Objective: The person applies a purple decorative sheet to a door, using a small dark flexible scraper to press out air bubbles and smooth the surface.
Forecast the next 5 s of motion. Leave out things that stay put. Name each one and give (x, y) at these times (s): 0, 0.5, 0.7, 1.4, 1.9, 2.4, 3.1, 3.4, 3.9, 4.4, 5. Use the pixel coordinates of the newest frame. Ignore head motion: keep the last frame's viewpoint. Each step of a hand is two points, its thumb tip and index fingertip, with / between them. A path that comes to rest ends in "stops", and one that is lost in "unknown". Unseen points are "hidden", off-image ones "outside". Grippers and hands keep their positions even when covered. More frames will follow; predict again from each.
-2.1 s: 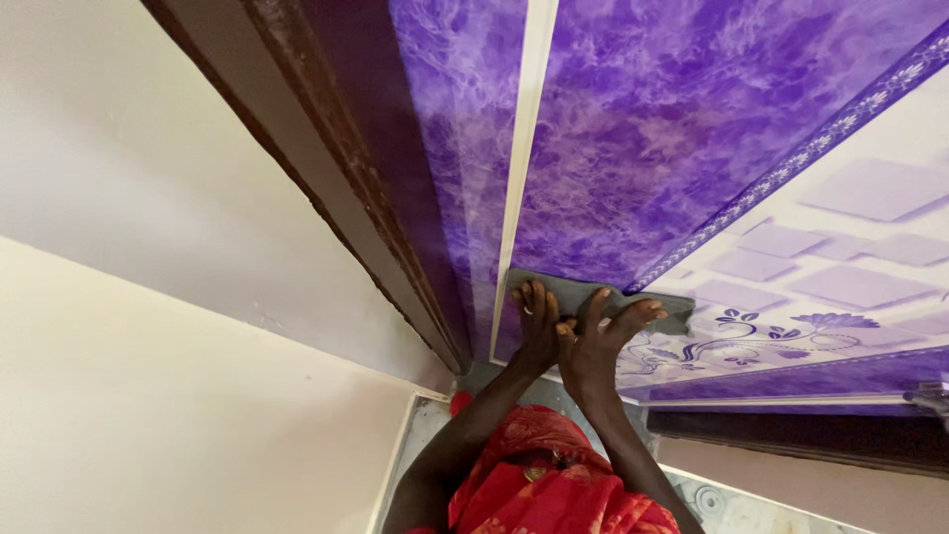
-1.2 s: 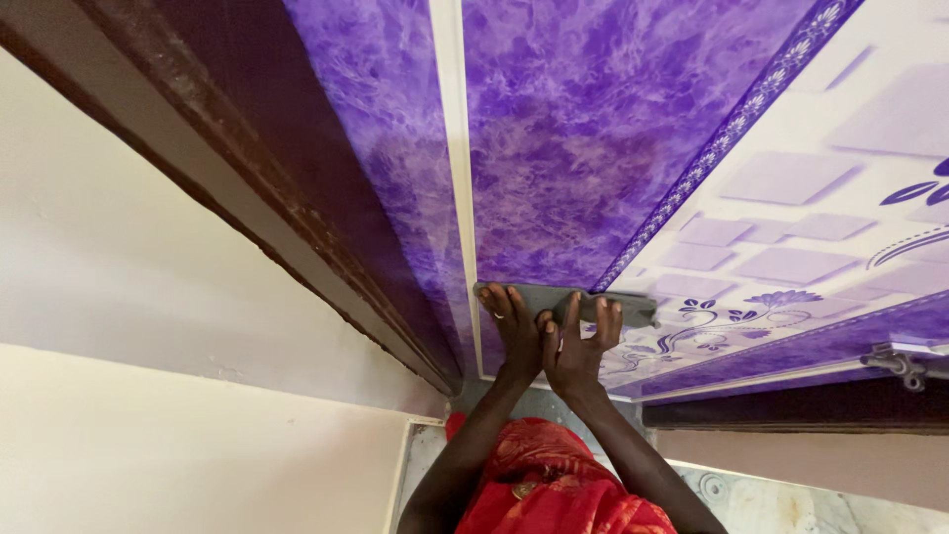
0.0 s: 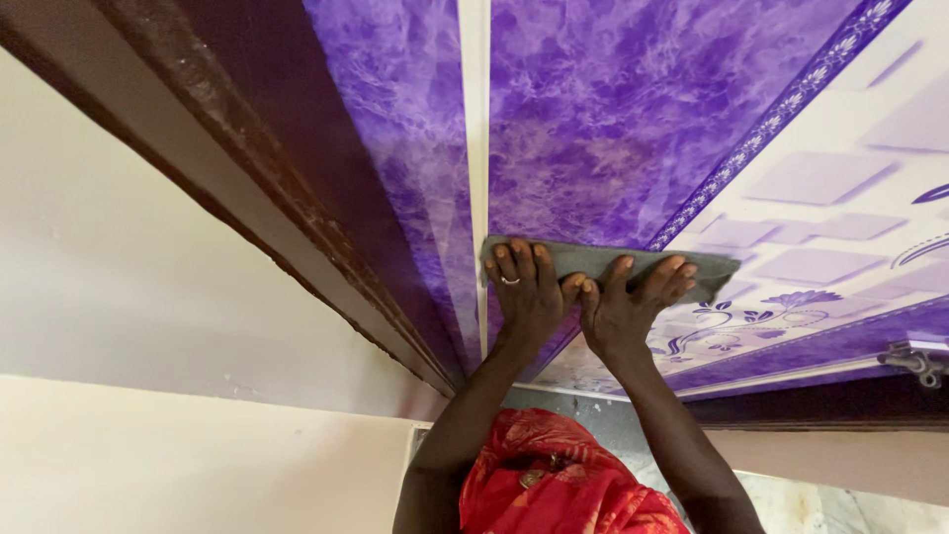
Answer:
folded grey cloth: (608, 267) (621, 263) (617, 265) (625, 274) (668, 293) (757, 321) (920, 362) outside (928, 377) outside (937, 356)
left hand: (579, 278)/(538, 246) (595, 275)/(536, 239) (591, 277)/(535, 240) (641, 290)/(542, 249) (694, 303)/(595, 263) (793, 333)/(695, 293) outside/(880, 337) outside/(922, 351) outside/(921, 357) (948, 387)/(888, 339) (921, 377)/(858, 328)
right hand: (589, 285)/(628, 254) (630, 283)/(667, 244) (618, 278)/(664, 245) (628, 285)/(685, 261) (657, 303)/(735, 292) (733, 327)/(824, 321) (867, 362)/outside (913, 370)/outside (910, 385)/outside outside outside

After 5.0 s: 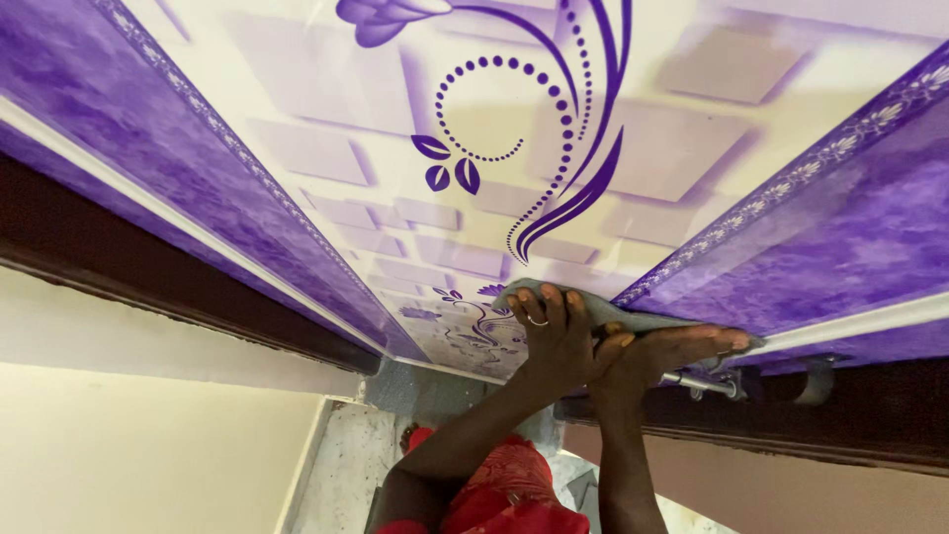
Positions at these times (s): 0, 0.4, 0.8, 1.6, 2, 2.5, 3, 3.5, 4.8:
folded grey cloth: (620, 316) (615, 316) (596, 316) (479, 298) (398, 284) (298, 262) (232, 244) (248, 265) (275, 302)
left hand: (621, 338)/(568, 292) (617, 338)/(564, 291) (601, 340)/(549, 292) (495, 322)/(448, 274) (413, 307)/(355, 258) (312, 283)/(256, 233) (243, 258)/(168, 218) (261, 277)/(182, 242) (268, 306)/(188, 279)
right hand: (628, 327)/(716, 336) (621, 321)/(711, 331) (595, 317)/(687, 329) (474, 314)/(551, 307) (397, 292)/(464, 295) (304, 262)/(352, 255) (249, 245)/(274, 231) (256, 266)/(291, 252) (296, 307)/(326, 294)

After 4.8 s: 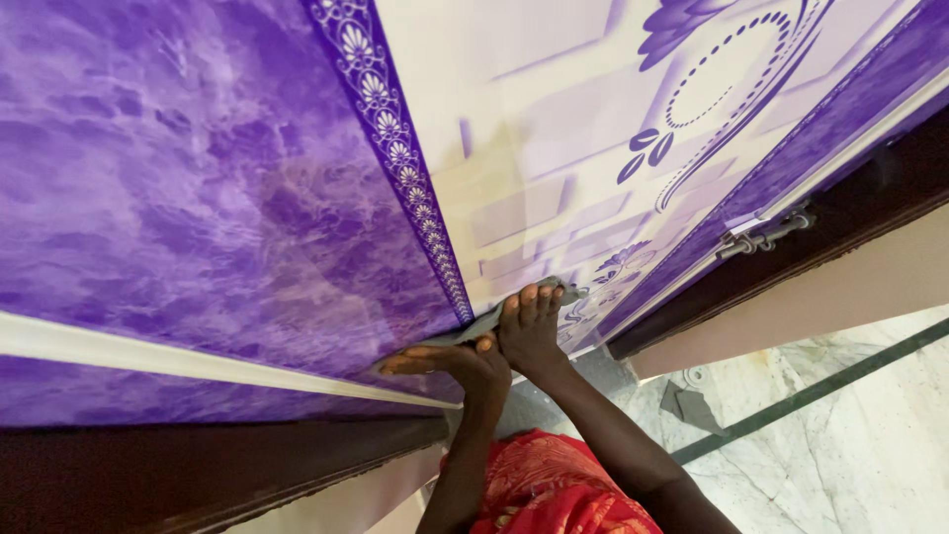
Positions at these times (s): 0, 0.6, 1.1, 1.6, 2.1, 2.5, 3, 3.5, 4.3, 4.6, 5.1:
folded grey cloth: (477, 329) (522, 314) (603, 293) (642, 277) (651, 268) (654, 268) (636, 278) (652, 280) (688, 280) (689, 280) (676, 281)
left hand: (480, 334)/(399, 351) (534, 321)/(455, 334) (613, 301)/(545, 313) (658, 281)/(602, 286) (664, 273)/(615, 279) (667, 269)/(626, 271) (635, 290)/(586, 276) (667, 285)/(616, 277) (689, 284)/(638, 280) (686, 286)/(638, 281) (669, 283)/(622, 280)
right hand: (485, 328)/(515, 295) (528, 314)/(567, 282) (604, 300)/(655, 264) (641, 274)/(701, 248) (668, 270)/(713, 235) (665, 265)/(712, 234) (646, 276)/(692, 245) (660, 274)/(706, 244) (721, 288)/(750, 260) (729, 286)/(744, 261) (704, 299)/(733, 266)

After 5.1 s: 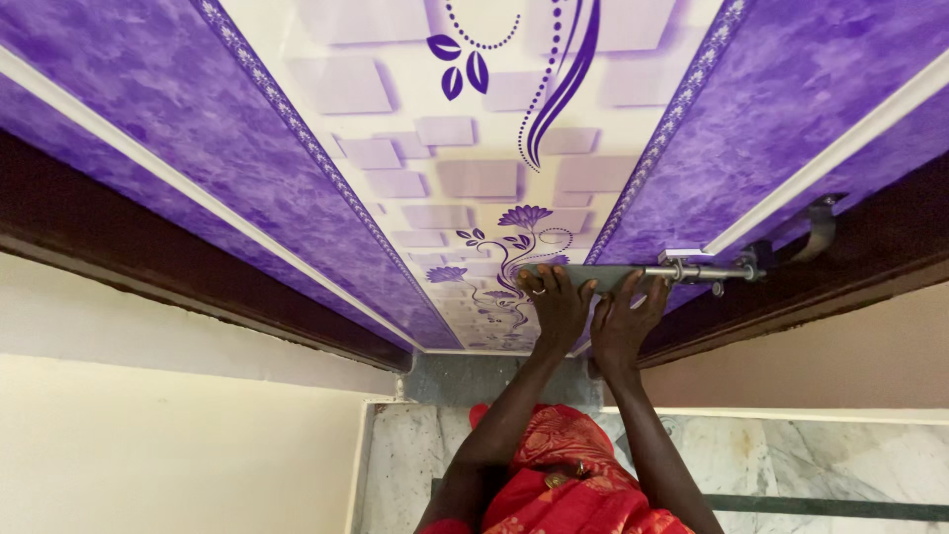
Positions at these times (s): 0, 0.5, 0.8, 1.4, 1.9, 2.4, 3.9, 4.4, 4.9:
folded grey cloth: (593, 277) (558, 286) (497, 278) (383, 282) (370, 293) (359, 273) (260, 189) (269, 192) (297, 198)
left hand: (592, 283)/(552, 266) (557, 293)/(526, 275) (498, 285)/(469, 269) (391, 287)/(352, 273) (381, 297)/(331, 281) (372, 280)/(306, 264) (290, 216)/(171, 167) (292, 220)/(168, 171) (301, 223)/(184, 176)
right hand: (606, 296)/(637, 271) (553, 297)/(598, 279) (488, 291)/(524, 274) (365, 299)/(391, 279) (361, 309)/(382, 287) (353, 292)/(381, 263) (284, 190)/(268, 187) (310, 201)/(318, 166) (314, 214)/(348, 166)

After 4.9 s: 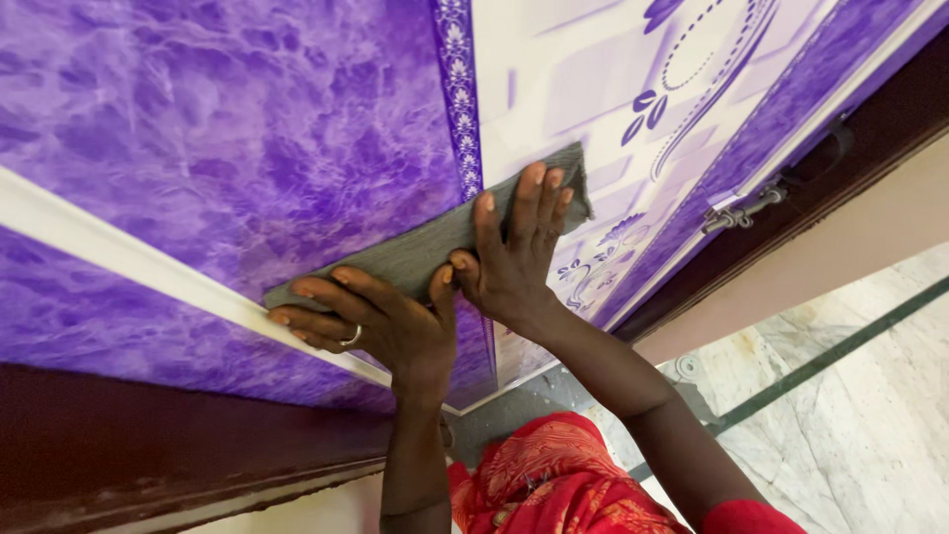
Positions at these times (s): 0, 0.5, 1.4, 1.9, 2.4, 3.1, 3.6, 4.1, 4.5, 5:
folded grey cloth: (440, 245) (450, 247) (459, 247) (448, 240) (504, 196) (598, 131) (684, 107) (720, 120) (712, 141) (691, 172)
left hand: (445, 269)/(332, 270) (455, 268)/(348, 269) (461, 268)/(361, 258) (476, 251)/(333, 264) (526, 209)/(394, 227) (615, 143)/(498, 154) (703, 115)/(608, 118) (735, 127)/(664, 123) (718, 151)/(661, 144) (688, 185)/(640, 179)
right hand: (456, 254)/(482, 190) (470, 254)/(495, 191) (478, 257)/(523, 191) (468, 247)/(511, 179) (518, 206)/(561, 140) (607, 149)/(665, 76) (678, 124)/(763, 53) (717, 130)/(801, 68) (706, 148)/(792, 95) (688, 173)/(767, 128)

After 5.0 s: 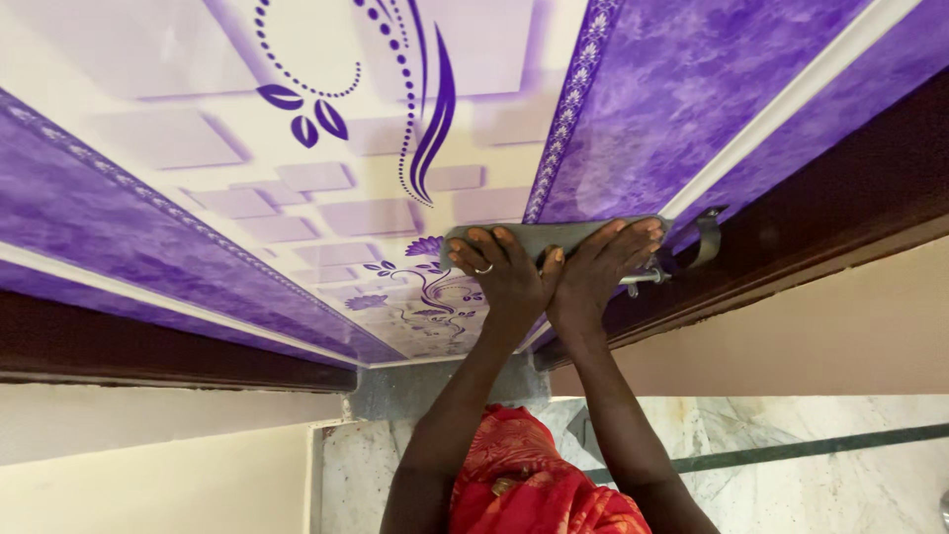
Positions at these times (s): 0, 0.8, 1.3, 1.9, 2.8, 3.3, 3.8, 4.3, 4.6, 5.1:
folded grey cloth: (553, 240) (437, 284) (264, 313) (215, 319) (272, 348) (294, 338) (302, 335) (378, 328) (468, 311) (541, 300)
left hand: (557, 251)/(496, 234) (449, 294)/(402, 268) (291, 321)/(216, 299) (244, 325)/(172, 306) (287, 351)/(228, 338) (297, 342)/(256, 331) (309, 334)/(256, 329) (383, 327)/(331, 324) (477, 313)/(432, 306) (544, 305)/(510, 288)
right hand: (556, 240)/(624, 221) (432, 287)/(491, 270) (259, 325)/(312, 303) (192, 327)/(239, 303) (256, 351)/(296, 331) (285, 342)/(312, 325) (312, 331)/(319, 319) (383, 330)/(390, 312) (476, 313)/(495, 291) (547, 295)/(582, 279)

